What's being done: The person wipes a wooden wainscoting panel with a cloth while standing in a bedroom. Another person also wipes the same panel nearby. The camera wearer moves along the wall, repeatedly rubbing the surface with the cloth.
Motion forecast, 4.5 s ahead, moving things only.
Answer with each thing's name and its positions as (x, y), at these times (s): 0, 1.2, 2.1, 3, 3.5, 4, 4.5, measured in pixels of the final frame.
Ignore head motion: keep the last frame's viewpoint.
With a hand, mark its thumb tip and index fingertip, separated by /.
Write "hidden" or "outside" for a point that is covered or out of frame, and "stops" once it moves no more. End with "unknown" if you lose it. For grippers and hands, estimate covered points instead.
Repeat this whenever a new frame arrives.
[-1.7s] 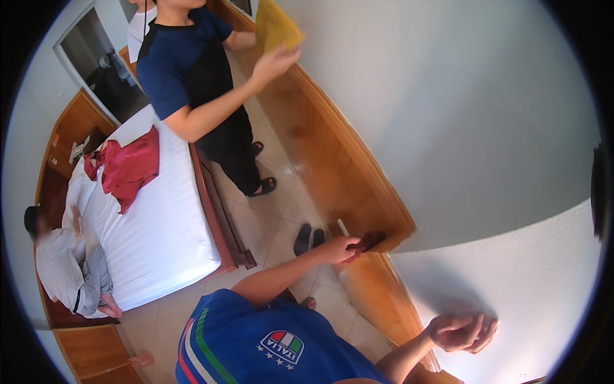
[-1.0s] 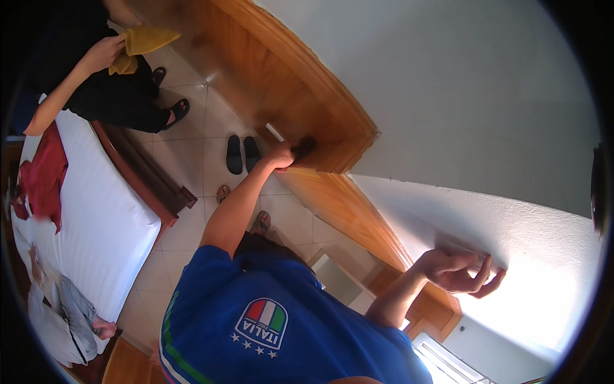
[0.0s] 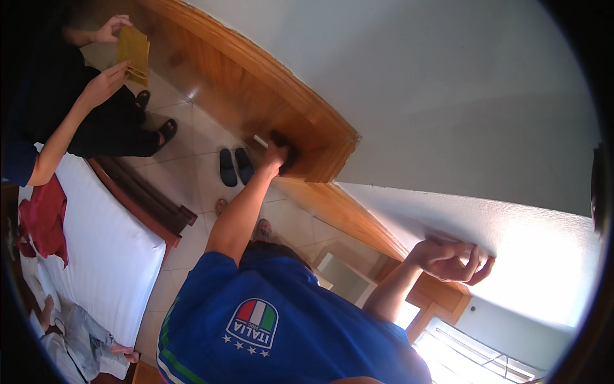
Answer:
dark red cloth: (285, 152) (312, 141) (328, 138) (258, 94) (243, 97) (225, 91) (228, 71)
left hand: (286, 146)/(283, 138) (309, 151)/(307, 131) (313, 151)/(326, 138) (254, 94)/(248, 74) (235, 95)/(226, 74) (212, 95)/(221, 73) (219, 62)/(214, 55)
right hand: (467, 247)/(476, 248) (464, 248)/(474, 247) (465, 241)/(474, 241) (465, 246)/(474, 243) (458, 249)/(464, 242) (456, 261)/(467, 249) (450, 238)/(479, 235)

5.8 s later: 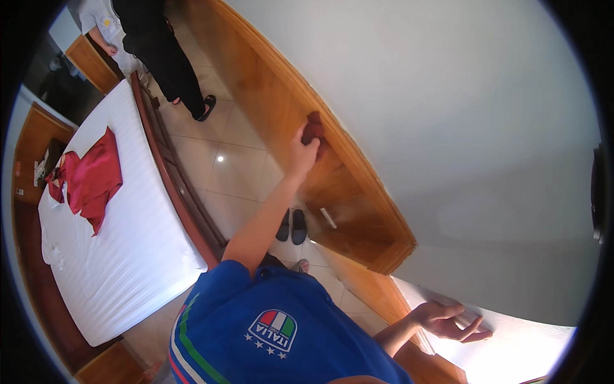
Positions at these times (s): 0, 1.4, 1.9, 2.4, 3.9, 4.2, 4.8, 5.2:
dark red cloth: (314, 132) (316, 119) (298, 89) (317, 127) (256, 46) (258, 46) (293, 111) (286, 112)
left hand: (319, 137)/(310, 123) (316, 131)/(312, 106) (298, 102)/(293, 79) (316, 138)/(314, 115) (259, 52)/(253, 39) (259, 53)/(254, 40) (287, 106)/(294, 93) (270, 110)/(279, 100)
right hand: (467, 307)/(485, 316) (466, 308)/(484, 317) (466, 308)/(483, 314) (463, 305)/(484, 312) (477, 316)/(489, 328) (475, 317)/(489, 328) (455, 292)/(479, 303) (400, 319)/(426, 315)

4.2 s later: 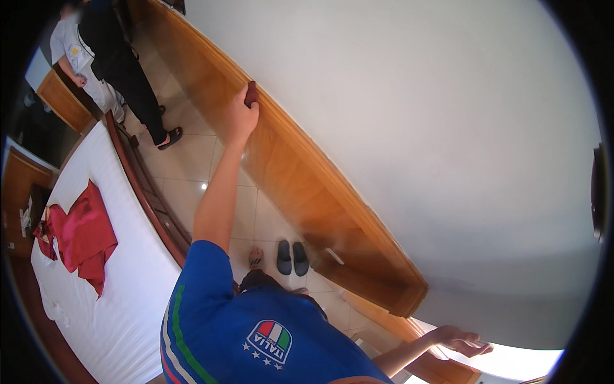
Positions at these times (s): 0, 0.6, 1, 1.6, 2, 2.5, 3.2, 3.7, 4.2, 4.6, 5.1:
dark red cloth: (251, 93) (305, 179) (303, 185) (254, 140) (257, 121) (256, 122) (239, 107) (236, 114) (244, 114) (241, 108) (229, 88)
left hand: (254, 103)/(246, 86) (300, 175)/(304, 157) (288, 189)/(293, 172) (248, 137)/(244, 127) (248, 119)/(243, 112) (253, 120)/(245, 114) (237, 107)/(230, 102) (235, 112)/(229, 109) (244, 113)/(240, 106) (241, 108)/(238, 99) (222, 81)/(223, 80)
right hand: (480, 341)/(491, 343) (463, 323)/(483, 327) (426, 356)/(446, 351) (445, 258)/(468, 251) (445, 181)/(473, 180) (437, 185)/(463, 179) (449, 188)/(471, 182) (447, 180)/(470, 174) (451, 181)/(472, 176) (452, 184)/(473, 180) (451, 191)/(474, 184)

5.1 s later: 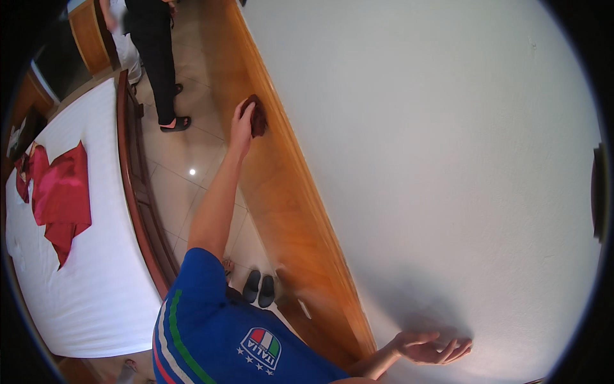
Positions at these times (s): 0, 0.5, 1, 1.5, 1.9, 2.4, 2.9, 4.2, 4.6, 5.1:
dark red cloth: (255, 115) (274, 161) (282, 182) (336, 293) (323, 249) (365, 347) (357, 334) (293, 216) (265, 234) (228, 245)
left hand: (252, 105)/(252, 102) (277, 161)/(268, 150) (290, 179)/(283, 160) (330, 295)/(343, 285) (324, 257)/(327, 237) (351, 352)/(371, 354) (347, 337)/(367, 337) (291, 205)/(285, 192) (264, 223)/(261, 211) (233, 235)/(232, 223)
right hand: (440, 335)/(460, 339) (439, 333)/(460, 339) outside outside (450, 382)/outside outside outside (453, 335)/(468, 342) (447, 337)/(464, 338) outside

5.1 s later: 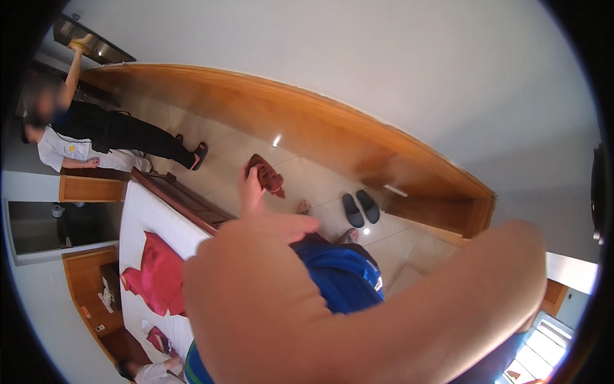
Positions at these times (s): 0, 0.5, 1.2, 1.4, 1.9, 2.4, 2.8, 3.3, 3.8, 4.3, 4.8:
dark red cloth: (266, 176) (243, 158) (263, 159) (267, 146) (282, 118) (276, 113) (258, 111) (259, 121) (251, 117) (242, 116) (252, 114)
left hand: (260, 164)/(258, 159) (240, 148)/(242, 152) (254, 150)/(253, 144) (256, 139)/(256, 133) (287, 122)/(275, 116) (280, 116)/(269, 108) (256, 109)/(251, 105) (255, 117)/(251, 111) (246, 114)/(240, 108) (235, 112)/(227, 107) (254, 114)/(241, 107)
right hand: (325, 296)/(320, 291) (280, 294)/(269, 291) (283, 272)/(262, 268) (329, 95)/(290, 64) (369, 8)/outside (384, 15)/outside (387, 17)/outside (381, 14)/outside (388, 17)/outside (367, 9)/outside (384, 10)/outside

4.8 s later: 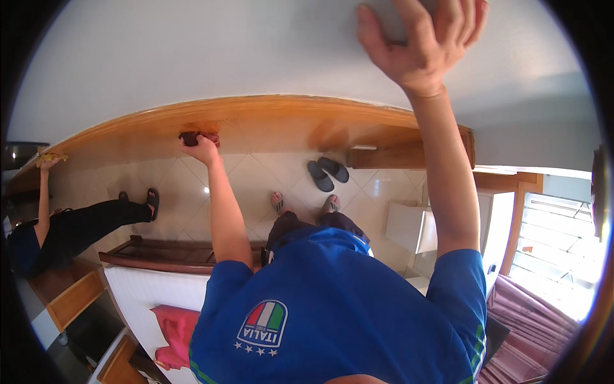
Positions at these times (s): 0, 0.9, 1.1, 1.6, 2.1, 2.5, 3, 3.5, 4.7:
dark red cloth: (197, 138) (248, 126) (264, 133) (261, 110) (278, 123) (279, 117) (282, 127) (308, 131) (313, 155)
left hand: (199, 137)/(182, 136) (248, 125)/(230, 121) (259, 130)/(254, 124) (253, 109)/(235, 107) (267, 124)/(267, 124) (270, 114)/(270, 112) (283, 125)/(271, 117) (299, 128)/(286, 120) (294, 146)/(299, 138)
right hand: outside (482, 85)/(504, 79) (458, 34)/(488, 30) (450, 30)/(475, 22) (450, 24)/(469, 17) (463, 35)/(486, 30) (436, 84)/(466, 64) (383, 205)/(383, 205) (340, 153)/(330, 151)

